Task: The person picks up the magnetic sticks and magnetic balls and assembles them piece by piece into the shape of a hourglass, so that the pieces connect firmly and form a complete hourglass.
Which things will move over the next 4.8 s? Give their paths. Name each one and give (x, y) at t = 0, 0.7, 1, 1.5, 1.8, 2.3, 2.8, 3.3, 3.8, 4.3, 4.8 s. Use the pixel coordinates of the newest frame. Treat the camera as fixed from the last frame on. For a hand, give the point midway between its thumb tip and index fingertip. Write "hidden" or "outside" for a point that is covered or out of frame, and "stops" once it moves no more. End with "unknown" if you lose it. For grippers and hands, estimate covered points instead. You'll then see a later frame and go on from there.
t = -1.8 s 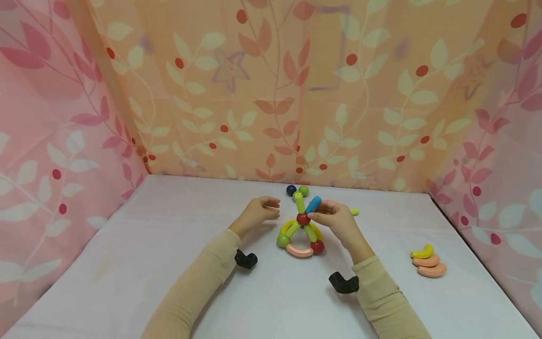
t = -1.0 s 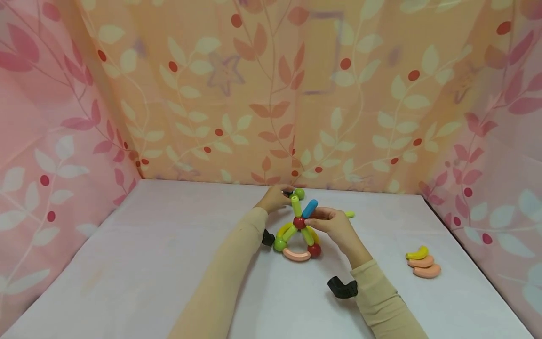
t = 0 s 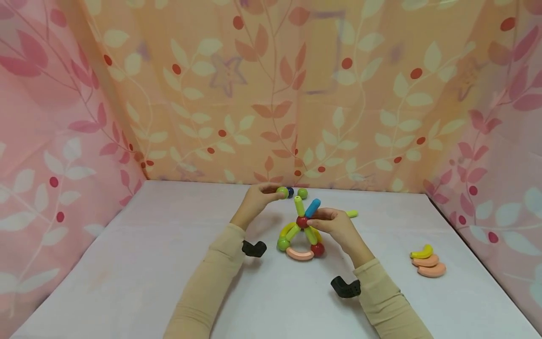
green magnetic ball: (282, 192) (293, 187) stops
green magnetic ball: (302, 194) (302, 194) (302, 194) (302, 194) (302, 194) (302, 194) (304, 194) (306, 198) (326, 193) (321, 195) (328, 198)
left hand: (285, 191) (292, 187) (295, 189) (293, 192) (292, 196) (299, 208) (299, 207) (299, 207) (299, 207) (298, 207) (302, 210)
right hand: (307, 217) (307, 217) (307, 217) (313, 215) (315, 194) (303, 193) (298, 194) (303, 197) (324, 191) (317, 192) (324, 193)

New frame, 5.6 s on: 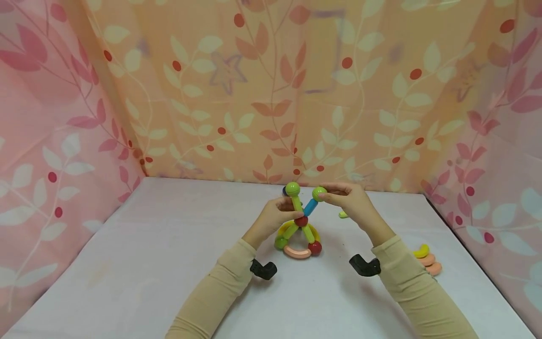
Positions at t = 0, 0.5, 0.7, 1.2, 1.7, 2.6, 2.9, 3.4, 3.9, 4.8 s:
yellow curved magnetic stick: (422, 251) (422, 251) (422, 251) (422, 251) (422, 251) (413, 246) stops
peach curved magnetic stick: (434, 269) (434, 269) (434, 269) (434, 269) (434, 269) (425, 264) (411, 246) (388, 217) (348, 184) (328, 181)
peach curved magnetic stick: (428, 260) (428, 260) (428, 260) (428, 260) (428, 260) (418, 256) stops
right hand: (318, 190) (319, 191) (321, 191) (383, 207) (427, 254) (430, 261) unknown

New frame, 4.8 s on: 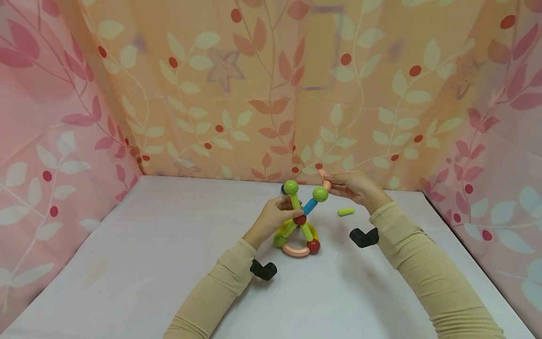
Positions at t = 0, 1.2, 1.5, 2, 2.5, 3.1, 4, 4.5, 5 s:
green magnetic ball: (291, 187) (288, 187) (288, 187) (285, 188) (286, 188) (285, 189) (283, 196) stops
peach curved magnetic stick: (326, 180) (303, 180) (303, 180) (304, 183) (305, 183) (304, 183) (297, 183) stops
left hand: (302, 207) (287, 187) stops
right hand: (322, 176) (304, 176) (304, 177) (304, 181) (322, 184) (312, 241) (345, 207) (343, 214) (338, 216)

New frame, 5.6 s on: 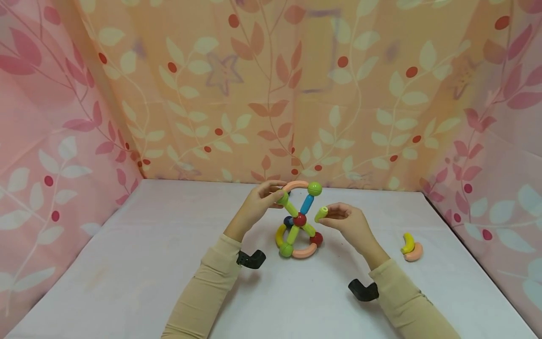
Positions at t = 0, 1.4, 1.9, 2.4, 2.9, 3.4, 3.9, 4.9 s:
dark blue magnetic ball: hidden hidden hidden hidden hidden (266, 173) (280, 181) (312, 205)
short lime green magnetic stick: (322, 214) (305, 216) stops
left hand: (285, 188) (279, 183) (279, 182) (291, 189) (288, 203) (266, 173) (279, 181) (313, 210)
right hand: (320, 216) (307, 218) (312, 231) (313, 237) (313, 237) (315, 232) (319, 216) (307, 216)

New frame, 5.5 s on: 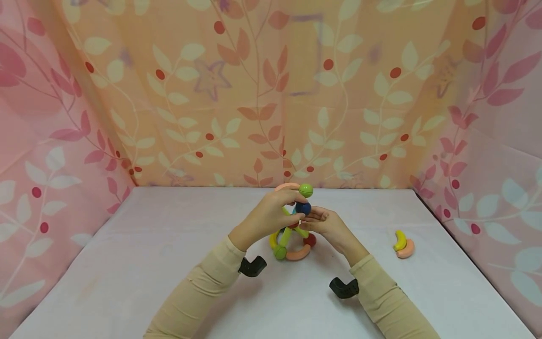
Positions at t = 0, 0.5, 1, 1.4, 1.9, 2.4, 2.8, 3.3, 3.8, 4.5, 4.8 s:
yellow curved magnetic stick: (401, 240) (401, 240) (401, 240) (401, 240) (400, 243) (361, 210) (331, 201) (320, 201) (316, 202) stops
left hand: (304, 210) (275, 187) (275, 191) stops
right hand: (300, 217) (311, 216) unknown

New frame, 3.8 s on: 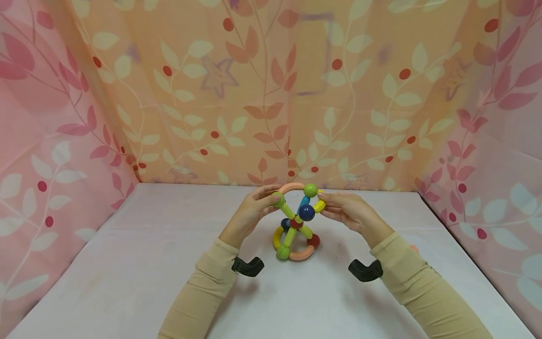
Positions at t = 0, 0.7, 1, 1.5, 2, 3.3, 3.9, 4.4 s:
green magnetic ball: (310, 190) (310, 190) (310, 190) (310, 190) (306, 189) (292, 184) stops
yellow curved magnetic stick: (321, 202) (319, 205) (319, 204) (319, 203) (318, 201) (309, 191) stops
peach curved magnetic stick: (291, 186) (291, 186) (291, 186) (291, 186) (288, 188) (277, 190) stops
peach curved magnetic stick: (414, 250) (414, 250) (414, 250) (414, 250) (414, 250) (414, 250) (382, 245) (318, 238)
right hand: (320, 196) (316, 199) (317, 198) (317, 234) (311, 239) (423, 257) (379, 247) (317, 234)

